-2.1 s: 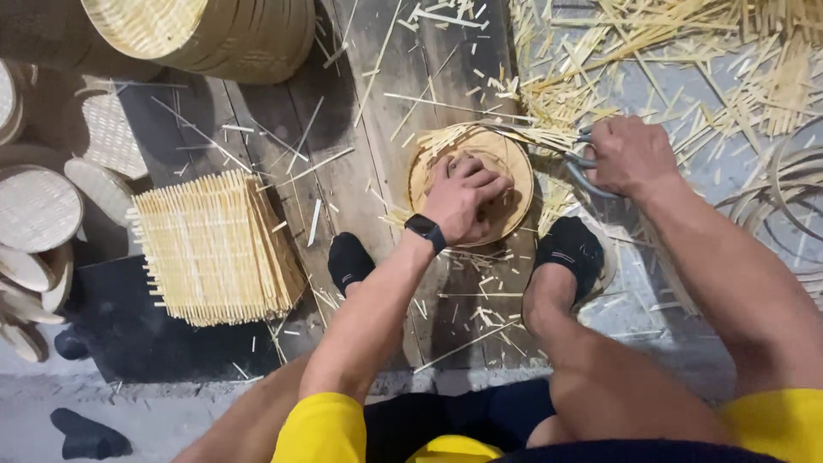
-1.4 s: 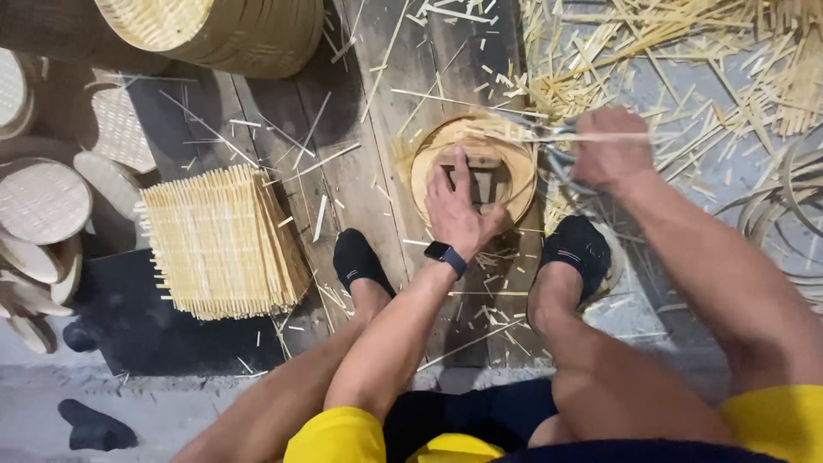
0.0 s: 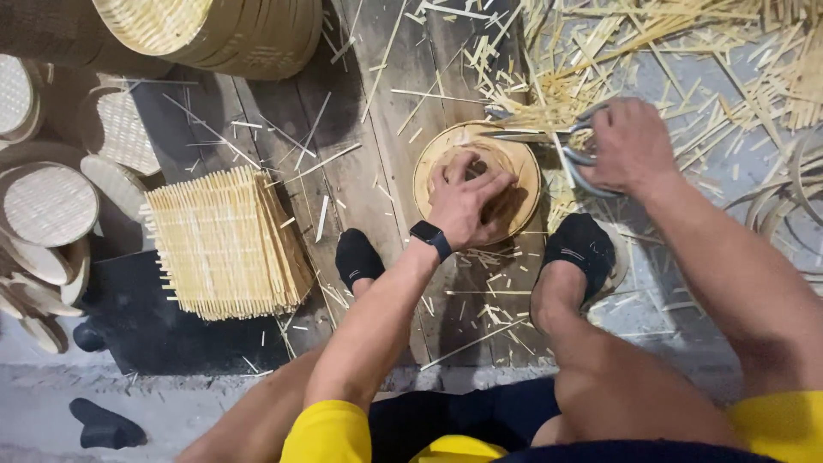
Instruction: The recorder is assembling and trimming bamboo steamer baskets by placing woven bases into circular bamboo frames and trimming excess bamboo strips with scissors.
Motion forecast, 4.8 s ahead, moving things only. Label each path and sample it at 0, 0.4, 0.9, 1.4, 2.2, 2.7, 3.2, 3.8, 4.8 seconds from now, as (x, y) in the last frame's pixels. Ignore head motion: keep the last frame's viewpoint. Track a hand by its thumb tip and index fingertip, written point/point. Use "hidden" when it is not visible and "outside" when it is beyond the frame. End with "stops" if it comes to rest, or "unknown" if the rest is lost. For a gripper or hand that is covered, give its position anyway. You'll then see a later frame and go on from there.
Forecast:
large metal scissors: (563, 139) (551, 141) (647, 94) stops
round wooden mold with handle: (477, 183) (475, 184) (477, 187) (489, 202) (491, 192) (484, 169) (496, 161) (650, 169) (645, 154)
round woven bamboo basket: (477, 183) (475, 185) (477, 187) (488, 203) (491, 192) (485, 168) (483, 141) (443, 170) outside
left hand: (504, 209)/(513, 174) (485, 224)/(507, 193) (471, 157)/(462, 138) (485, 139)/(477, 136) (435, 194)/(436, 190) (443, 208)/(440, 201) (447, 160)/(451, 146) (420, 158)/(396, 146) (184, 35)/(191, 17)
right hand: (578, 155)/(602, 128) (577, 159)/(601, 128) (633, 128)/(681, 110) (536, 176)/(542, 177) (548, 200)/(544, 198) (535, 195)/(555, 173) (488, 188)/(531, 148) (620, 177)/(683, 139) (627, 164)/(694, 128)

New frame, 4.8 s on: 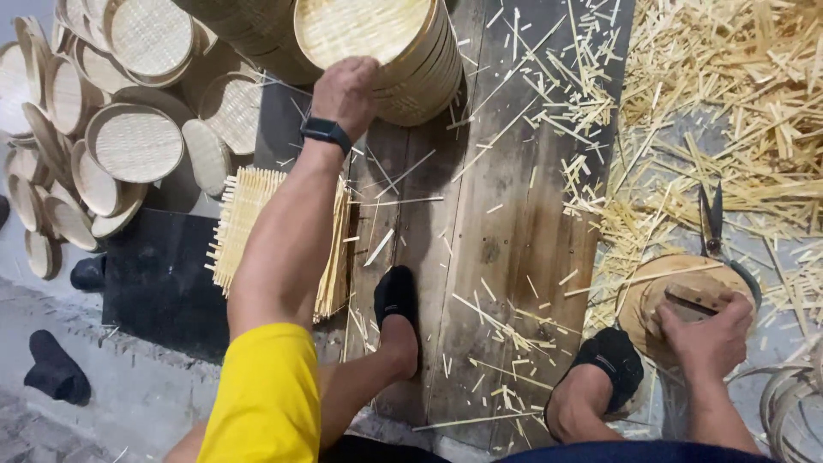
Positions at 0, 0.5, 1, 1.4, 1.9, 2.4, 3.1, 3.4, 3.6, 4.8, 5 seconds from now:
round wooden mold with handle: (684, 306) (684, 308) (581, 271) (534, 262) (534, 262) hidden hidden hidden hidden hidden hidden
round woven bamboo basket: (365, 26) (370, 29) (369, 55) (369, 55) (369, 55) (369, 55) (369, 55) (369, 55) (360, 48) hidden hidden
tall stack of round bamboo baskets: (399, 69) (399, 69) (399, 69) (399, 69) (399, 69) (399, 69) (399, 69) (404, 81) (403, 74) (431, 106) (431, 106)
woven bamboo base mat: (247, 225) (247, 225) (247, 225) (247, 225) (288, 231) (523, 254) (532, 260) (535, 265) (538, 270) (546, 252) (553, 244)
left hand: (359, 73)/(372, 64) (364, 83)/(378, 68) (520, 246)/(521, 239) (364, 238)/(328, 210) (313, 256)/(301, 253) (483, 317)/(510, 296) (419, 158)/(423, 155) (402, 131)/(406, 119) (402, 119)/(405, 108) (525, 286)/(530, 245) (522, 315)/(551, 276)
right hand: (663, 308)/(730, 300) (661, 310)/(726, 304) (643, 285)/(622, 267) (607, 288)/(601, 288) (652, 295)/(642, 294) (624, 270)/(605, 269) (589, 283)/(602, 280) (593, 291)/(602, 285) (595, 296)/(603, 293) (605, 275)/(613, 269) (610, 272)/(619, 268)

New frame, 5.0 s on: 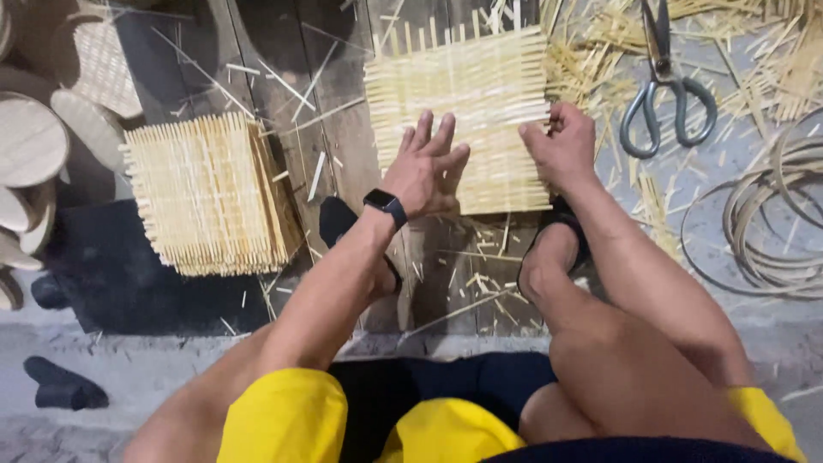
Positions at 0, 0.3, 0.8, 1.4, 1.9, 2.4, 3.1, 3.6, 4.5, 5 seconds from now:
woven bamboo base mat: (459, 121) (450, 127) (460, 132) (439, 165) (439, 165) (439, 165) (439, 165) (439, 165) (439, 165) (455, 143)
thin bamboo hoop: hidden hidden outside (577, 202) (533, 288) (500, 169) (468, 143) (471, 141) (468, 151) (477, 145)
left hand: (447, 206)/(464, 156) (446, 208)/(459, 149) (461, 218)/(469, 160) (485, 103)/(511, 110) (408, 125)/(450, 206) (374, 112)/(398, 127) (393, 146)/(393, 142) (409, 155)/(400, 147) (408, 153)/(401, 148) (450, 89)/(451, 75)
right hand: (522, 133)/(531, 126) (513, 131)/(524, 124) (787, 205)/(815, 194) (553, 257)/(549, 206) (448, 210)/(468, 199) (635, 92)/(590, 115) (531, 118)/(538, 110) (538, 121)/(546, 114) (535, 121)/(541, 117) (445, 221)/(440, 167)

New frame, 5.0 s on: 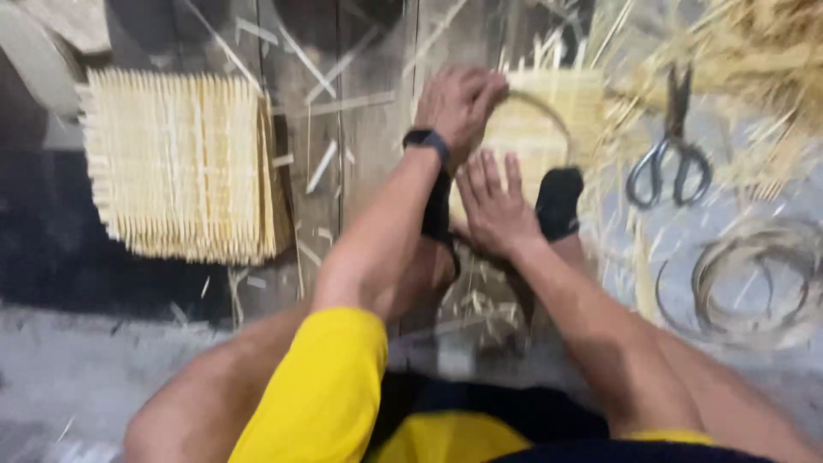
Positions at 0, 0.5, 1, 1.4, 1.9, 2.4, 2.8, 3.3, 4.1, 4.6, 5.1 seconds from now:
large metal scissors: (673, 141) (673, 141) (673, 141) (686, 151) (671, 155) (609, 163) (688, 135) (644, 169) (613, 159) (614, 145) (616, 137)
round wooden mold with handle: hidden hidden (491, 150) (495, 147) (533, 116) (509, 135) (512, 143) (512, 139) (515, 152) stops
woven bamboo base mat: (521, 139) (502, 162) (503, 150) (517, 155) (581, 98) (543, 122) (543, 134) (541, 132) (549, 142) stops
thin bamboo hoop: (512, 152) (496, 173) (491, 144) (496, 142) (502, 140) (508, 138) (511, 145) (512, 141) (515, 152) stops
left hand: (503, 90)/(502, 77) (503, 78)/(484, 96) (505, 105)/(493, 71) (475, 208)/(494, 190) (544, 162)/(544, 80) (529, 177)/(519, 102) (526, 188)/(537, 121) (552, 179)/(511, 107) (544, 184)/(531, 116) (521, 202)/(539, 137) (520, 194)/(510, 116)
right hand: (455, 221)/(466, 166) (528, 82)/(530, 89) (692, 107)/(711, 116) (655, 197)/(669, 191) (627, 189)/(647, 178) (567, 176)/(576, 191) (602, 167)/(612, 176) (591, 197)/(608, 205) (596, 179)/(611, 172) (585, 176)/(613, 151) (582, 176)/(615, 154)

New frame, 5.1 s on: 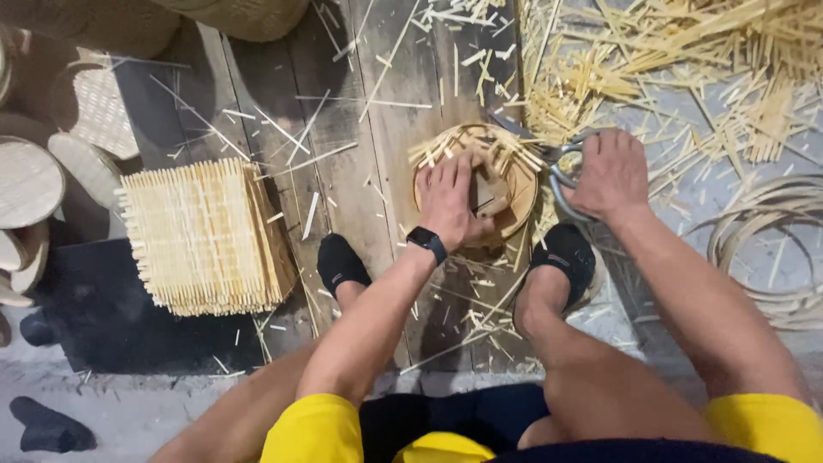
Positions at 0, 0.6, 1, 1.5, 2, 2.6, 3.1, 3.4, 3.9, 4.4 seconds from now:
large metal scissors: (553, 157) (565, 162) (567, 163) (563, 155) (572, 143) (573, 144) (612, 142) (649, 134) stops
round wooden mold with handle: (476, 184) (467, 192) (465, 192) (458, 187) (467, 184) (465, 187) (464, 188) (461, 195) (474, 209) (475, 207)
woven bamboo base mat: (475, 184) (466, 190) (464, 192) (458, 184) (467, 184) (465, 187) (464, 188) (461, 195) (474, 209) (475, 207)
thin bamboo hoop: (476, 184) (467, 192) (465, 192) (458, 187) (467, 184) (465, 187) (464, 188) (461, 195) (474, 209) (475, 207)
left hand: (489, 220)/(456, 150) (478, 239)/(469, 160) (468, 234)/(462, 159) (489, 217)/(466, 155) (486, 212)/(474, 162) (472, 228)/(489, 195) (471, 231)/(485, 208) (448, 143)/(437, 128) (443, 144)/(435, 136) (417, 201)/(414, 199)
right hand: (561, 185)/(591, 155) (579, 178)/(590, 159) (575, 183)/(588, 158) (565, 180)/(587, 158) (558, 176)/(587, 155) (577, 175)/(589, 164) (596, 166)/(614, 159) (586, 182)/(615, 167) (522, 200)/(525, 204) (529, 217)/(528, 214)

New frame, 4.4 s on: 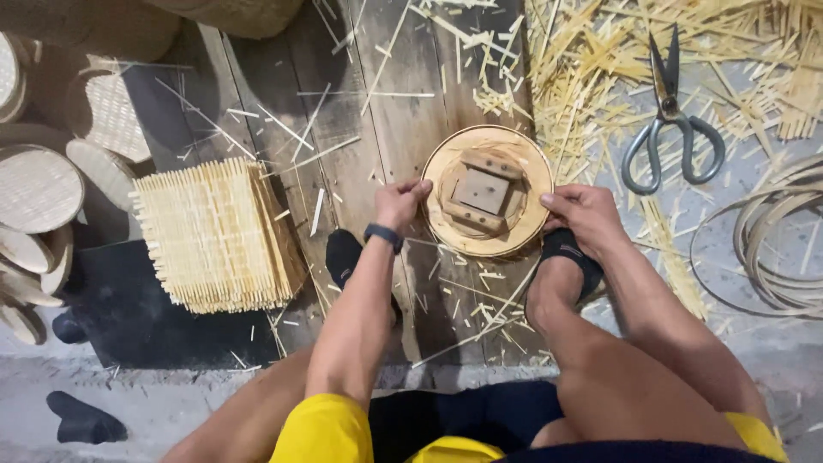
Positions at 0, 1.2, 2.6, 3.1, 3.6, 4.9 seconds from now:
round wooden mold with handle: (487, 190) (520, 176) (656, 147) (660, 136) (653, 154) (482, 118)
woven bamboo base mat: (487, 190) (498, 155) outside outside outside hidden
thin bamboo hoop: (487, 190) (506, 163) outside outside outside hidden
woven bamboo base mat: (206, 235) (206, 235) (206, 235) (206, 235) (206, 235) (224, 192)
left hand: (427, 185)/(424, 184) (447, 158)/(449, 144) (274, 19)/outside outside outside (248, 202)/(244, 198)
right hand: (545, 198)/(544, 195) (511, 202)/(543, 141) (621, 161)/(683, 119) (626, 156)/(688, 110) (624, 156)/(684, 118) (536, 161)/(536, 154)

